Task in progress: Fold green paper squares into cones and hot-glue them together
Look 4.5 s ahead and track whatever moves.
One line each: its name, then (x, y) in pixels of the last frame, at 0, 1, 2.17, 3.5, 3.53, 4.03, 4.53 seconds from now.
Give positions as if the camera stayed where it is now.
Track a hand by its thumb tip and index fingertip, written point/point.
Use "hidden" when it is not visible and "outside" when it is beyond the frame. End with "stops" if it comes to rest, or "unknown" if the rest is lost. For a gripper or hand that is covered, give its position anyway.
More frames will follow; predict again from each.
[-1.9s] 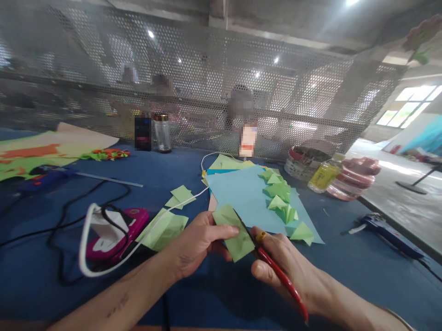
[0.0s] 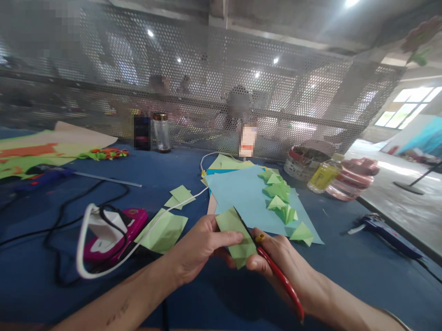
green paper square: (236, 236) (237, 238) (239, 248) (225, 215) (223, 214) (218, 209) (215, 207)
red and yellow handled scissors: (270, 260) (272, 262) (275, 261) hidden hidden (367, 252) (367, 252)
left hand: (251, 233)/(253, 238) (252, 238)/(251, 241) (255, 250)/(260, 248) (235, 212)/(235, 211) (235, 211)/(235, 210) (230, 208)/(226, 214) (227, 205)/(225, 211)
right hand: (251, 264)/(242, 254) (247, 264)/(245, 261) (251, 265)/(249, 260) (315, 233)/(305, 229) (315, 233)/(305, 229) (239, 235)/(237, 239) outside

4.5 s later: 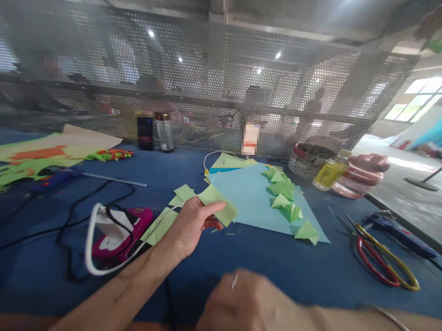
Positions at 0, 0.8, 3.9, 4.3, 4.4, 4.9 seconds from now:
green paper square: (218, 205) (215, 200) (245, 195) (253, 207) (251, 208) (249, 211)
left hand: (230, 203)/(228, 209) (228, 199)/(228, 201) (258, 197)/(256, 194) (265, 209)/(261, 204) (263, 210)/(259, 204) (261, 214)/(258, 209)
right hand: outside (218, 227)/(215, 222) unknown

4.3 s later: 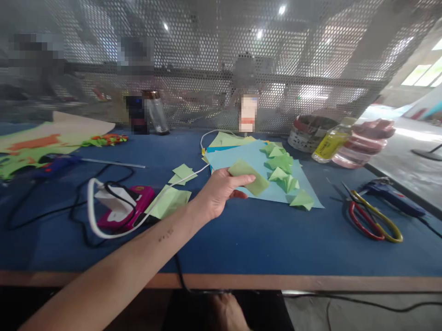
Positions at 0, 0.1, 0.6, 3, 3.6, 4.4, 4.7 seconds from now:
green paper square: (248, 177) (246, 177) (244, 180) (252, 186) (256, 184) (250, 185) (251, 184)
left hand: (259, 177)/(256, 174) (257, 177)/(255, 174) (256, 181)/(253, 179) (253, 169)/(250, 178) (253, 169)/(252, 177) (259, 183)/(258, 184) (255, 185)/(250, 181)
right hand: (210, 311)/(209, 297) (218, 303)/(215, 292) (224, 295)/(224, 283) (262, 183)/(257, 175) (267, 180)/(260, 173) (263, 194)/(251, 195) (264, 189)/(255, 193)

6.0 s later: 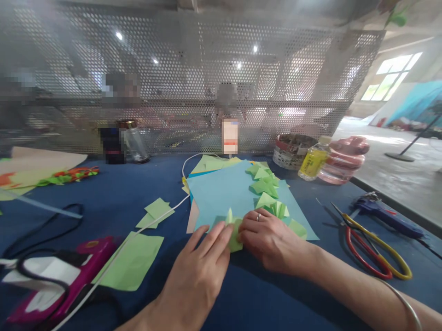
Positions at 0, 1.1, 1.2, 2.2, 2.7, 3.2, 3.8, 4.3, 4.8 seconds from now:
green paper square: (233, 233) (223, 230) (223, 230) (224, 229) (226, 231) (226, 231) (227, 232) (227, 239) (227, 238)
left hand: (219, 252)/(232, 246) (210, 257)/(227, 257) (210, 257)/(227, 256) (213, 264)/(232, 249) (212, 261)/(230, 256) (208, 257)/(230, 259) (207, 235)/(222, 242) (222, 255)/(225, 265) (223, 247)/(225, 257)
right hand: (246, 239)/(246, 246) (237, 235)/(239, 240) (237, 235)/(240, 240) (236, 236)/(240, 240) (241, 239)/(237, 229) (235, 246)/(238, 229) (249, 235)/(245, 236) (245, 249)/(238, 258) (238, 253)/(238, 256)

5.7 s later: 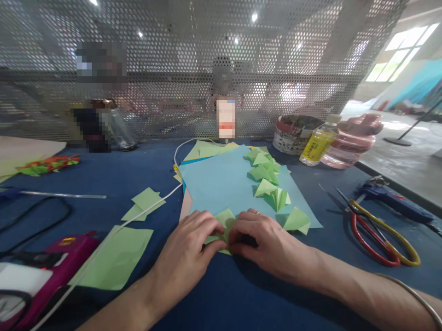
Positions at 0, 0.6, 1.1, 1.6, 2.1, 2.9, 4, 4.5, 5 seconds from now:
green paper square: (224, 228) (221, 227) (218, 228) (217, 229) (217, 229) (216, 230) (218, 232) (218, 232) (223, 242)
left hand: (219, 236)/(221, 240) (218, 247)/(224, 262) (221, 267)/(231, 259) (233, 301)/(229, 259) (231, 303)/(228, 256) (222, 270)/(222, 254) (197, 224)/(217, 227) (205, 241)/(213, 250) (196, 241)/(216, 241)
right hand: (235, 245)/(233, 249) (235, 246)/(234, 250) (232, 246)/(234, 249) (234, 245)/(234, 248) (234, 245)/(234, 248) (231, 247)/(234, 248) (239, 249)/(232, 244) (232, 252)/(228, 249) (249, 230)/(234, 246)

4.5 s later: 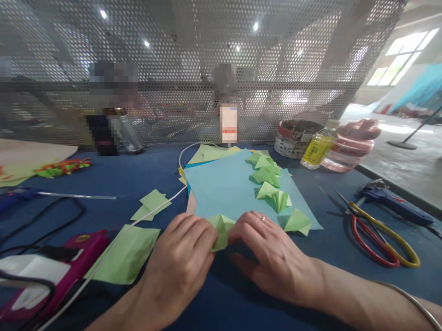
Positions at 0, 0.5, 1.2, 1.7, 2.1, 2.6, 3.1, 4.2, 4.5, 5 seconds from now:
green paper square: (222, 231) (227, 241) (226, 239) (222, 237) (222, 237) (223, 234) (225, 236) (221, 242) (219, 243) (222, 246)
left hand: (210, 239)/(218, 247) (202, 239)/(220, 240) (210, 257)/(227, 269) (209, 268)/(219, 281) (209, 263)/(214, 281) (210, 261)/(235, 263) (213, 261)/(231, 270) (188, 258)/(221, 255) (186, 242)/(216, 239) (208, 241)/(214, 257)
right hand: (235, 250)/(232, 246) (251, 229)/(237, 244) (238, 250)/(237, 255) (232, 243)/(236, 243) (234, 242)/(237, 243) (233, 243)/(237, 239) (236, 241)/(237, 233) (237, 234)/(229, 235) (238, 237)/(226, 235) (241, 239)/(218, 232)

